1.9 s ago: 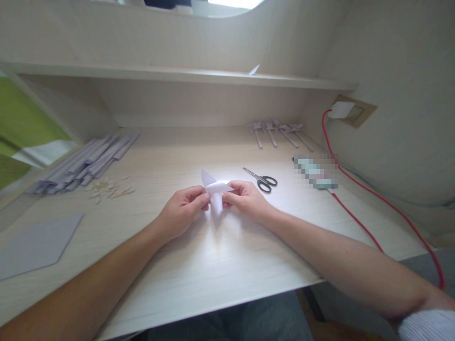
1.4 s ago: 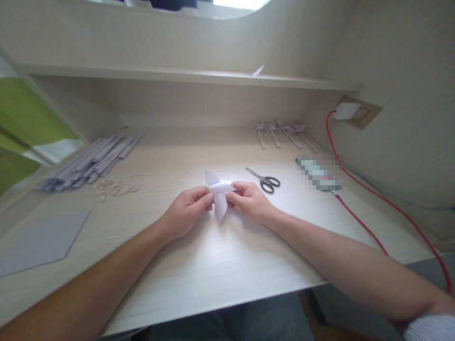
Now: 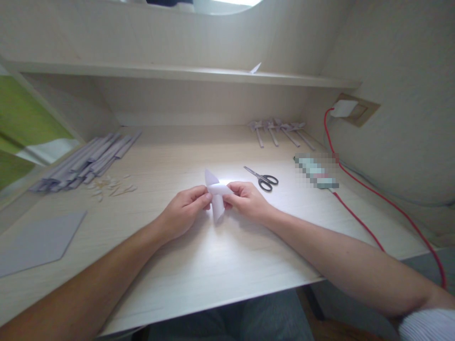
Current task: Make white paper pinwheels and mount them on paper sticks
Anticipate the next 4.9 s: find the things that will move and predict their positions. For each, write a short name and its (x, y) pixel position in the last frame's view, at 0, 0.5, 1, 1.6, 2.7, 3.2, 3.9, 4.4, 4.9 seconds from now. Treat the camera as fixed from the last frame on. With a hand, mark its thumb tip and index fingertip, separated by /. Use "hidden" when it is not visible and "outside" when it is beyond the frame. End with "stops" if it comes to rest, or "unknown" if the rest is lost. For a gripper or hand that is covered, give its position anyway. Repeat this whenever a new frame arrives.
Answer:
left hand: (214, 196)/(218, 205) (214, 194)/(213, 201) (210, 194)/(210, 195) (211, 197)/(213, 198) (210, 199)/(215, 200) (210, 196)/(214, 195) (212, 196)/(215, 198) (219, 199)/(216, 200) (221, 200)/(223, 202)
right hand: (220, 195)/(223, 204) (220, 194)/(226, 204) (220, 192)/(226, 203) (220, 192)/(224, 202) (222, 195)/(227, 207) (221, 193)/(222, 198) (221, 190)/(224, 195) (221, 188)/(223, 194) (220, 189)/(228, 195)

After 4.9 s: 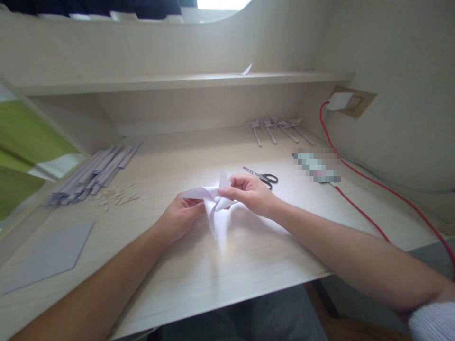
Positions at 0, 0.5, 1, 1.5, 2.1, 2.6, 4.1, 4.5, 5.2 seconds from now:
white paper pinwheel: (215, 199) (213, 197) (215, 200) (210, 194) (209, 191) (205, 185) (193, 181) stops
left hand: (219, 202)/(222, 204) (214, 203)/(215, 200) (216, 204)/(221, 202) (212, 198)/(214, 196) (213, 198)/(212, 196) (208, 192)/(206, 189) (200, 190)/(195, 187) (199, 189)/(194, 188) (197, 188)/(194, 193)
right hand: (218, 191)/(226, 196) (223, 189)/(221, 190) (221, 193)/(224, 190) (223, 184)/(224, 188) (224, 186)/(230, 182) (226, 183)/(231, 183) (230, 192)/(226, 194) stops

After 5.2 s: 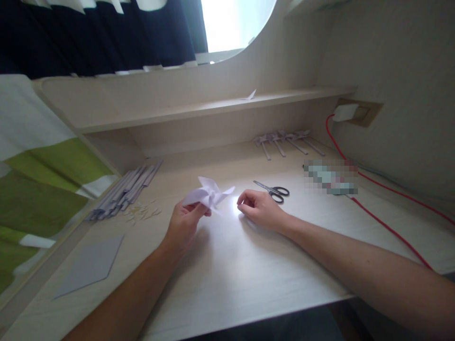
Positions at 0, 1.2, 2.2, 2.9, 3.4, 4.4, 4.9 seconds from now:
white paper pinwheel: (210, 196) (228, 212) (229, 214) (230, 209) (231, 212) (229, 211) (231, 216)
rolled white paper stick: hidden hidden hidden hidden hidden (155, 167) (155, 177)
left hand: (212, 203)/(209, 208) (224, 214)/(226, 221) (222, 213)/(222, 220) (205, 204)/(208, 204) (171, 195)/(166, 189) (161, 168)/(156, 165) (159, 185)/(162, 184)
right hand: (242, 207)/(238, 208) (233, 213)/(232, 215) (228, 217)/(227, 217) (231, 214)/(235, 215) (232, 218)/(233, 217) (228, 212)/(231, 215) (229, 218)/(232, 218)

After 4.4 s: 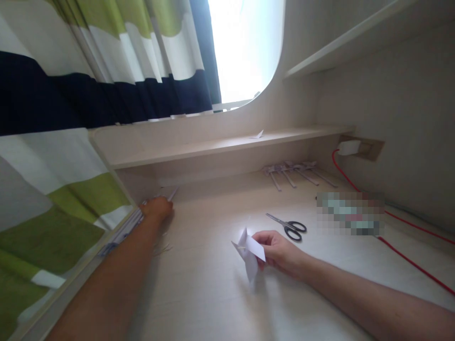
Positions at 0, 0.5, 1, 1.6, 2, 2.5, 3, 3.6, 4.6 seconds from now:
white paper pinwheel: (248, 251) (256, 267) (259, 237) (256, 230) (271, 237) (267, 244) (275, 260) (265, 268) (212, 241)
rolled white paper stick: (171, 198) (175, 215) (205, 229) (218, 237) (242, 240) (234, 245) (240, 267) (244, 269) (237, 263)
left hand: (176, 199)/(172, 196) (179, 220)/(181, 218) (204, 220)/(210, 226) (216, 237)/(226, 240) (233, 251)/(237, 255) (221, 254)/(230, 249) (227, 276)/(236, 264) (232, 278)/(247, 259) (220, 263)/(223, 248)
right hand: (248, 252)/(249, 255) (250, 261)/(251, 259) (254, 238)/(256, 242) (257, 227)/(254, 230) (264, 239)/(259, 242) (262, 245)/(257, 247) (263, 265)/(261, 266) (261, 271)/(258, 272) (249, 269)/(245, 262)

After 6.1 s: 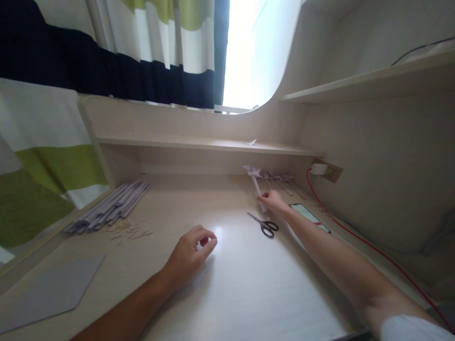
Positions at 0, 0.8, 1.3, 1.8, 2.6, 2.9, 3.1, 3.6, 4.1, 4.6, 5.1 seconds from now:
white paper pinwheel: (252, 171) (264, 172) (265, 174) stops
rolled white paper stick: (259, 192) (267, 184) stops
square white paper sheet: (53, 292) (53, 292) (53, 292) (53, 292) (53, 292) (53, 292) (53, 292) (53, 292) (59, 296) (66, 288) (65, 291)
left hand: (216, 239)/(217, 246) (216, 238)/(217, 244) (216, 238)/(217, 243) (212, 237)/(214, 240) (98, 257)/(92, 257) (93, 291)/(70, 299) (92, 290)/(72, 296) (92, 295)/(67, 301) (87, 298)/(75, 303) (95, 291)/(83, 294) (87, 295)/(75, 299)
right hand: (257, 198)/(260, 196) (263, 186)/(266, 184) (266, 186)/(270, 184) (251, 196)/(255, 196) (247, 232)/(249, 235) (244, 236)/(246, 237) stops

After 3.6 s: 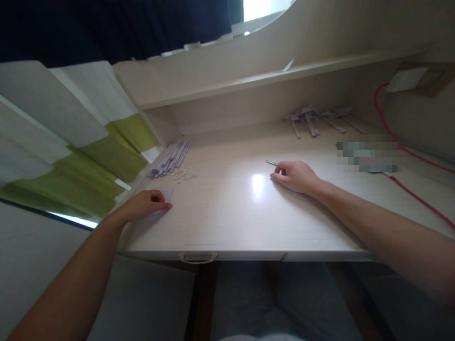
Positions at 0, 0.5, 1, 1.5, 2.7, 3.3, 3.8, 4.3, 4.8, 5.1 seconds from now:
square white paper sheet: (156, 207) (158, 206) (159, 204) (159, 205) hidden (263, 172) (264, 88) (249, 124) (250, 135) (248, 137)
right hand: (273, 174)/(276, 176) (273, 175)/(276, 176) (272, 174)/(275, 175) (272, 174)/(275, 176) (274, 170)/(275, 171) (268, 166)/(264, 161) (279, 71)/(270, 56) (266, 85)/(256, 76) (270, 86)/(262, 68) (272, 88)/(264, 80)

